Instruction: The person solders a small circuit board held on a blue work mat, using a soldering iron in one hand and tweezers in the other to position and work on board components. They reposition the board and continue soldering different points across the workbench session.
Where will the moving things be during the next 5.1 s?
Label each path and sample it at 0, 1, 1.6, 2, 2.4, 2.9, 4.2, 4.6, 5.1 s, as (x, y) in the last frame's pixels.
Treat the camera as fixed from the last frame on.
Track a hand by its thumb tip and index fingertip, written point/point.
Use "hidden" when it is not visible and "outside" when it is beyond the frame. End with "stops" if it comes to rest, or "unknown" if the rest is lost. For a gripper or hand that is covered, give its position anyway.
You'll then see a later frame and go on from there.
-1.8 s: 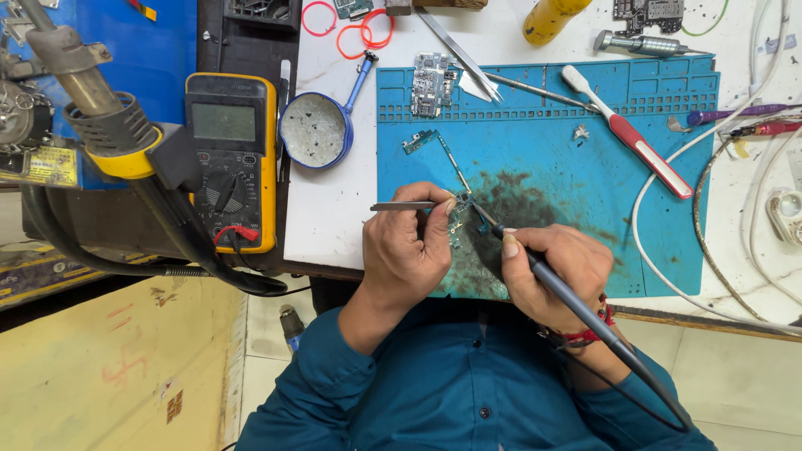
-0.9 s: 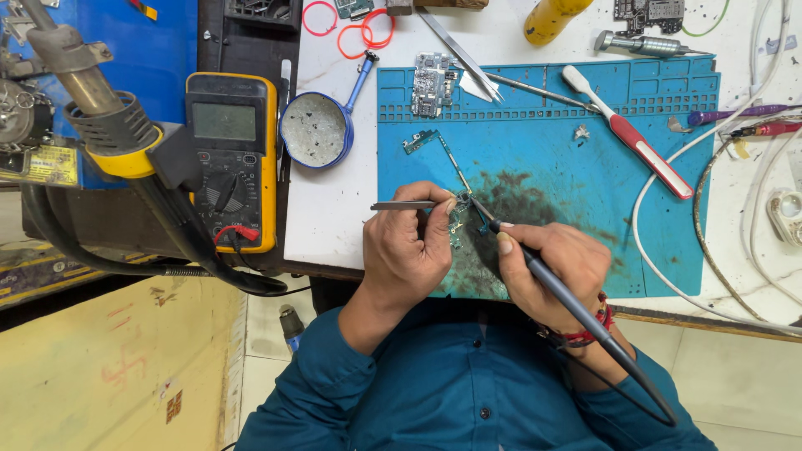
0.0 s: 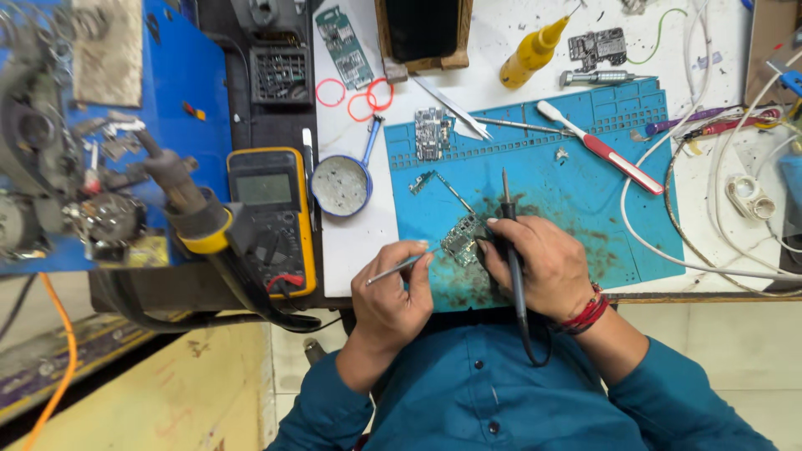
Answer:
black soldering iron: (513, 244) (551, 227) (539, 242) (535, 243) (536, 245) (534, 244) (538, 249) (531, 248) (529, 248)
metal tweezers: (401, 266) (405, 213) (409, 219) stops
left hand: (427, 255)/(419, 247) (438, 206)/(432, 207) stops
right hand: (486, 246)/(493, 219) (511, 218)/(516, 204) (503, 224)/(508, 226) (502, 225)/(509, 226) (505, 225)/(509, 227) (502, 227)/(506, 225) (502, 229)/(505, 227) (498, 230)/(499, 225) (496, 231)/(497, 225)

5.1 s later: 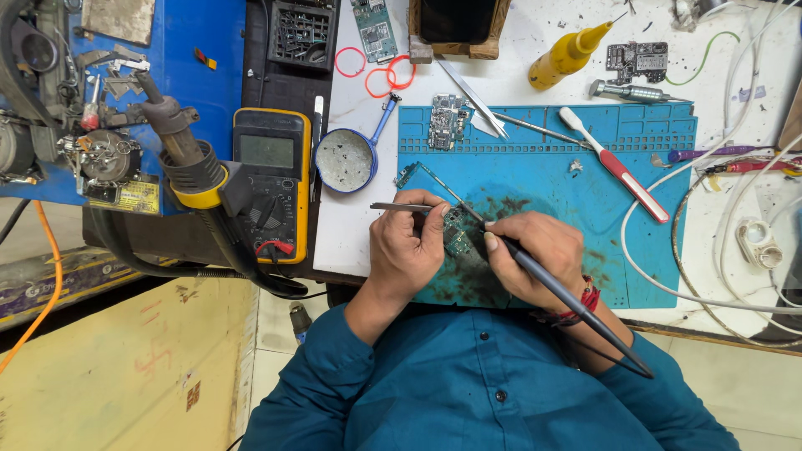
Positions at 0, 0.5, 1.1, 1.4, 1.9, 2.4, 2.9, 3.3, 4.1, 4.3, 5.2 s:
black soldering iron: (523, 257) (522, 259) (527, 261) (524, 262) (531, 254) (536, 253) (533, 254) (536, 257) (538, 245) (539, 247) (524, 259)
metal tweezers: (410, 208) (411, 208) (412, 208) (411, 207) (409, 208) (411, 209) (412, 209) (412, 206) (383, 206) (405, 199) (402, 209)
green circuit board with long thin arm: (460, 232) (460, 232) (459, 232) (459, 231) (458, 229) (460, 230) (460, 230) (461, 229) (476, 225) (477, 225) (472, 230)
left hand: (445, 204)/(436, 203) (446, 204)/(437, 203) (447, 204)/(437, 203) (446, 204)/(437, 203) (445, 204)/(435, 201) (447, 206)/(438, 203) (449, 206)/(439, 203) (446, 204)/(439, 203) (422, 201)/(410, 194) (435, 193)/(425, 188) (436, 205)/(427, 202)
right hand: (493, 234)/(495, 229) (493, 236)/(494, 229) (497, 237)/(498, 232) (495, 236)/(498, 234) (499, 228)/(512, 218) (502, 230)/(511, 230) (498, 229)/(509, 232) (504, 229)/(511, 230) (502, 226)/(514, 187) (508, 220)/(524, 192) (494, 235)/(502, 237)

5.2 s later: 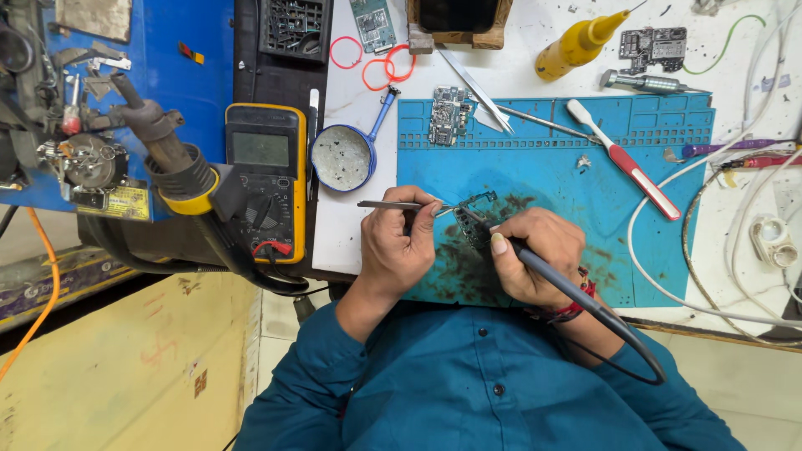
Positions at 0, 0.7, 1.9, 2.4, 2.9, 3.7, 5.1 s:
black soldering iron: (528, 257) (524, 254) (525, 258) (524, 258) (526, 256) (527, 256) (528, 234)
green circuit board with long thin arm: (474, 227) (474, 227) (474, 227) (474, 227) (474, 227) (474, 227) (488, 194)
right hand: (496, 232)/(504, 234) (493, 231)/(502, 233) (495, 233)/(502, 236) (496, 233)/(502, 235) (495, 232)/(500, 232) (500, 231)/(503, 231) (501, 215)/(518, 180)

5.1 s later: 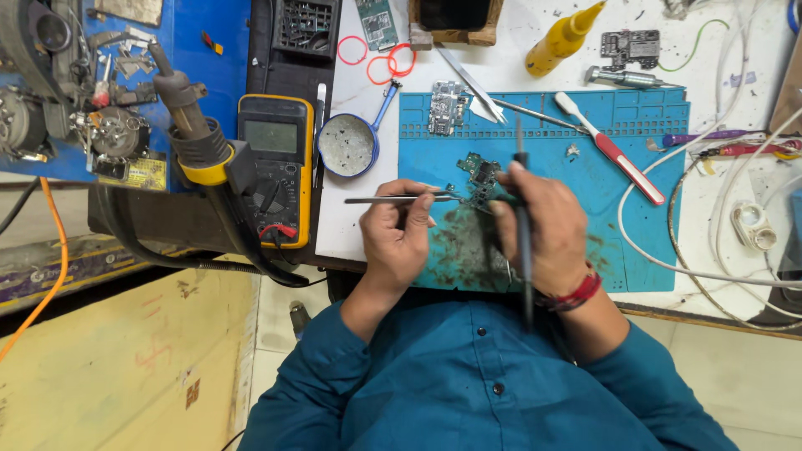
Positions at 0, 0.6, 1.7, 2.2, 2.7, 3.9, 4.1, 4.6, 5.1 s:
black soldering iron: (523, 219) (547, 250) (541, 252) (520, 228) (502, 213) (534, 232) stops
metal tweezers: (395, 199) (422, 206) (420, 205) (411, 205) (392, 203) (406, 197) stops
left hand: (430, 196)/(425, 186) (453, 203)/(447, 199) (453, 202)/(447, 198) (445, 203)/(437, 197) (425, 199)/(418, 190) (436, 192)/(429, 190) stops
right hand: (496, 204)/(512, 168) (524, 224)/(529, 231) (513, 226)/(518, 230) (501, 223)/(500, 192) (469, 214)/(497, 174) (501, 213)/(503, 209) stops

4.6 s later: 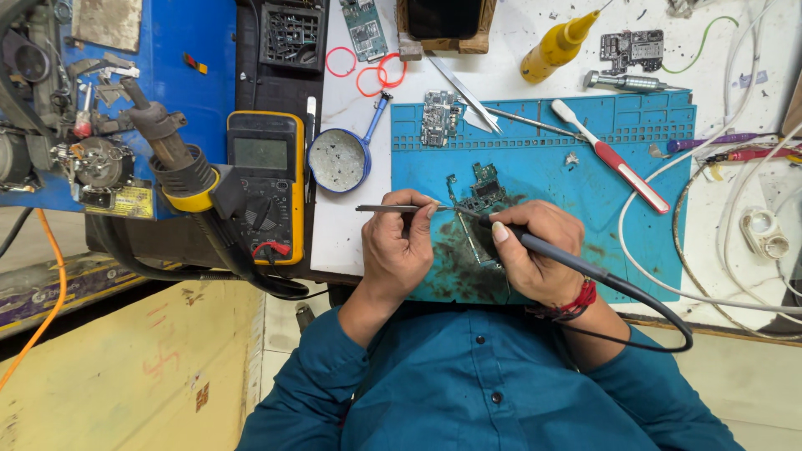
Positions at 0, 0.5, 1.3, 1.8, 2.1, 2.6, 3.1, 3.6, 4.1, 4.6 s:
right hand: (496, 224)/(499, 221) (500, 227)/(500, 222) (496, 227)/(497, 220) (497, 227)/(498, 221) (499, 219)/(512, 208) (501, 233)/(507, 230) (500, 236)/(505, 232) (496, 226)/(502, 221) stops

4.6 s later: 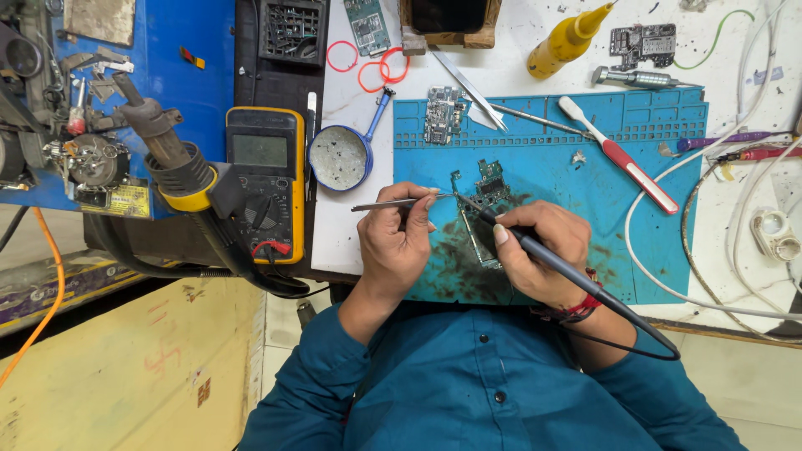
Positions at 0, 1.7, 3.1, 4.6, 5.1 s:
black soldering iron: (529, 244) (541, 227) (521, 223) (544, 241) (538, 242)
metal tweezers: (399, 203) hidden (397, 173) (413, 192) (416, 195)
green circuit board with long thin arm: (489, 198) (484, 203) (481, 203) (477, 211) (477, 211)
right hand: (499, 226)/(504, 219) (512, 199)/(518, 172) (486, 206)/(510, 168) (513, 217)/(516, 211) (509, 220)/(513, 216)

